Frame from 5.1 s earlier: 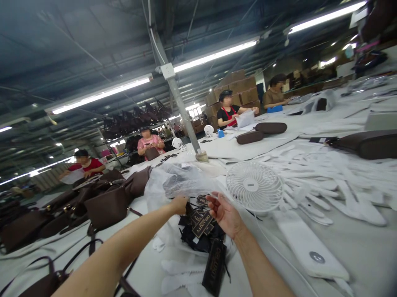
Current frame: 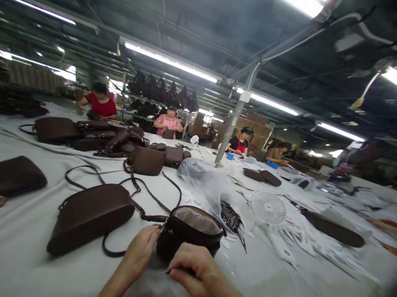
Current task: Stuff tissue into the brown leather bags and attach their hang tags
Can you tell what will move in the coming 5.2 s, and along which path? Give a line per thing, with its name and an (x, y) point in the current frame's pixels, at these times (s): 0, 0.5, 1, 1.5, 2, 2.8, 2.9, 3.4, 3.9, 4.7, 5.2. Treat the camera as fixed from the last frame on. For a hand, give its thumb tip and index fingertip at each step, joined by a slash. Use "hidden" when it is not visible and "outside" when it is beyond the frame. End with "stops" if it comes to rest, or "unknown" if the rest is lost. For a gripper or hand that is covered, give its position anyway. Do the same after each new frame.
brown leather bag with strap: (191, 233) (179, 252) (180, 250) (180, 249) (187, 244) (183, 249) (180, 249) stops
black hang tag with cord: (171, 269) (182, 243) (182, 238) (179, 235) (182, 237) (183, 240) (181, 240) (180, 238) (180, 238) (180, 235) (176, 234)
left hand: (158, 229)/(163, 228) (166, 231)/(171, 220) (165, 231)/(170, 218) (165, 232)/(172, 219) (168, 221)/(172, 222) (154, 219)/(157, 225) (153, 218)/(157, 222) (159, 218)/(158, 219) (157, 221)/(158, 219) (157, 220)/(156, 221) (165, 222)/(160, 219)
right hand: (170, 277)/(167, 280) (172, 222)/(174, 228) (170, 216)/(175, 220) (170, 213)/(174, 216) (171, 215)/(172, 218) (162, 219)/(159, 222) (161, 218)/(161, 223) (163, 218)/(165, 226) (164, 214)/(165, 224) (165, 215)/(162, 219) (167, 217)/(161, 217)

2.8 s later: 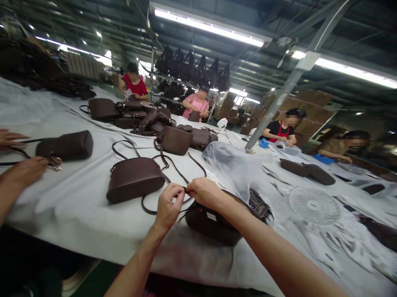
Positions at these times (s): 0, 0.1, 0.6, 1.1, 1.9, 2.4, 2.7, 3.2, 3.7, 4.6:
black hang tag with cord: (210, 214) (207, 214) (205, 211) (206, 211) (206, 209) (203, 207) (198, 200) (190, 187) (182, 179) hidden
left hand: (183, 192)/(186, 197) (183, 190)/(186, 194) (188, 191)/(186, 192) (185, 194)/(186, 192) (185, 192)/(184, 194) (192, 195)/(187, 192) (185, 199)/(187, 197) (183, 188)/(181, 194) (170, 184)/(169, 178) (165, 183)/(165, 175)
right hand: (190, 193)/(187, 195) (189, 191)/(188, 196) (190, 192)/(192, 199) (192, 189)/(192, 197) (193, 190)/(189, 193) (195, 192)/(189, 191) (200, 218)/(200, 213) (190, 193)/(188, 197) (185, 181)/(183, 183) (179, 189)/(176, 192)

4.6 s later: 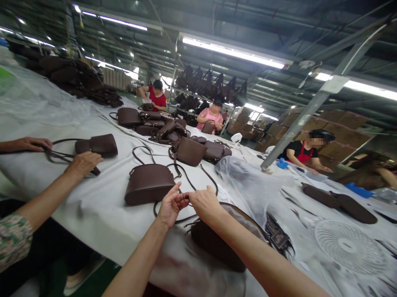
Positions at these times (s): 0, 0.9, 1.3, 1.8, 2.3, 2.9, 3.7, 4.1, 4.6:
brown leather bag with strap: (228, 239) (238, 247) (243, 245) (245, 242) (264, 250) (269, 251) outside (302, 277) (298, 287)
black hang tag with cord: hidden (217, 216) (203, 215) (201, 212) (186, 249) stops
left hand: (180, 192)/(180, 184) (205, 213)/(211, 199) (196, 202)/(199, 189) (196, 215)/(196, 200) (173, 230)/(173, 226) (206, 168)/(208, 165) (249, 189)/(248, 189) (208, 155)/(205, 151) (233, 159)/(232, 154)
right hand: (193, 200)/(190, 202) (216, 226)/(212, 202) (207, 210)/(204, 210) (209, 211)/(207, 206) (225, 203)/(222, 193) (262, 248)/(251, 224) (256, 182)/(243, 167) outside (316, 263)/(294, 233)

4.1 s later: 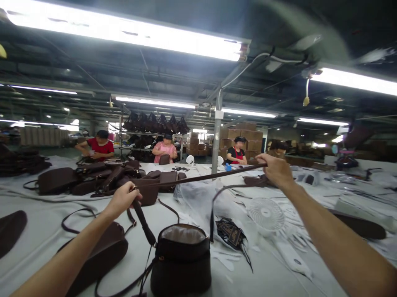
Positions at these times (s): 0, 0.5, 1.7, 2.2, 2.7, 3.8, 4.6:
brown leather bag with strap: (182, 261) (174, 268) (156, 270) (156, 270) (160, 268) (161, 261) (167, 254)
left hand: (141, 193)/(137, 191) (157, 190)/(155, 186) (136, 191)/(139, 200) (144, 196)/(139, 208) (138, 196)/(143, 197) (171, 221)/(170, 213) (173, 214)/(169, 220)
right hand: (258, 160)/(255, 161) (227, 244)/(218, 228) (191, 216)/(198, 224) (186, 196)/(186, 200) (171, 225)/(164, 221) (177, 210)/(163, 201) (218, 257)/(215, 263)

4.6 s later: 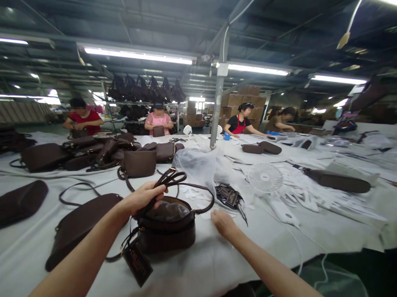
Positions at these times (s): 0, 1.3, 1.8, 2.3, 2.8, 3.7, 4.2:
brown leather bag with strap: (166, 226) (168, 243) (170, 220) (175, 238) (177, 227) (177, 236) (175, 237)
white paper strap wrap: (207, 214) (187, 221) (182, 213) (181, 200) (177, 192) (177, 195) (177, 195)
left hand: (169, 187)/(166, 193) (179, 200)/(183, 182) (174, 184)/(181, 185) (176, 191)/(184, 192) (172, 190)/(181, 190) (171, 195)/(177, 194) (170, 196)/(175, 196)
right hand: (216, 218)/(213, 222) (173, 189)/(173, 196) (171, 181)/(173, 192) (170, 213)/(170, 201) (175, 186)/(176, 190) (170, 194)/(177, 198) (173, 194)/(174, 197)

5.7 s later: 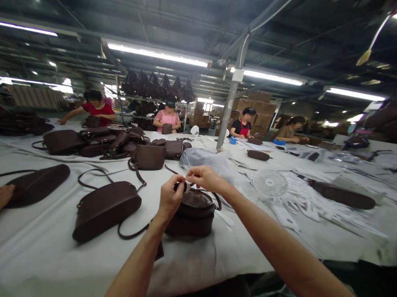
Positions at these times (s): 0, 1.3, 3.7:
white paper strap wrap: (187, 184) (195, 173) hidden
left hand: (183, 183)/(186, 183) (171, 192)/(176, 190) unknown
right hand: (188, 181)/(186, 182) (191, 188)/(198, 192) unknown

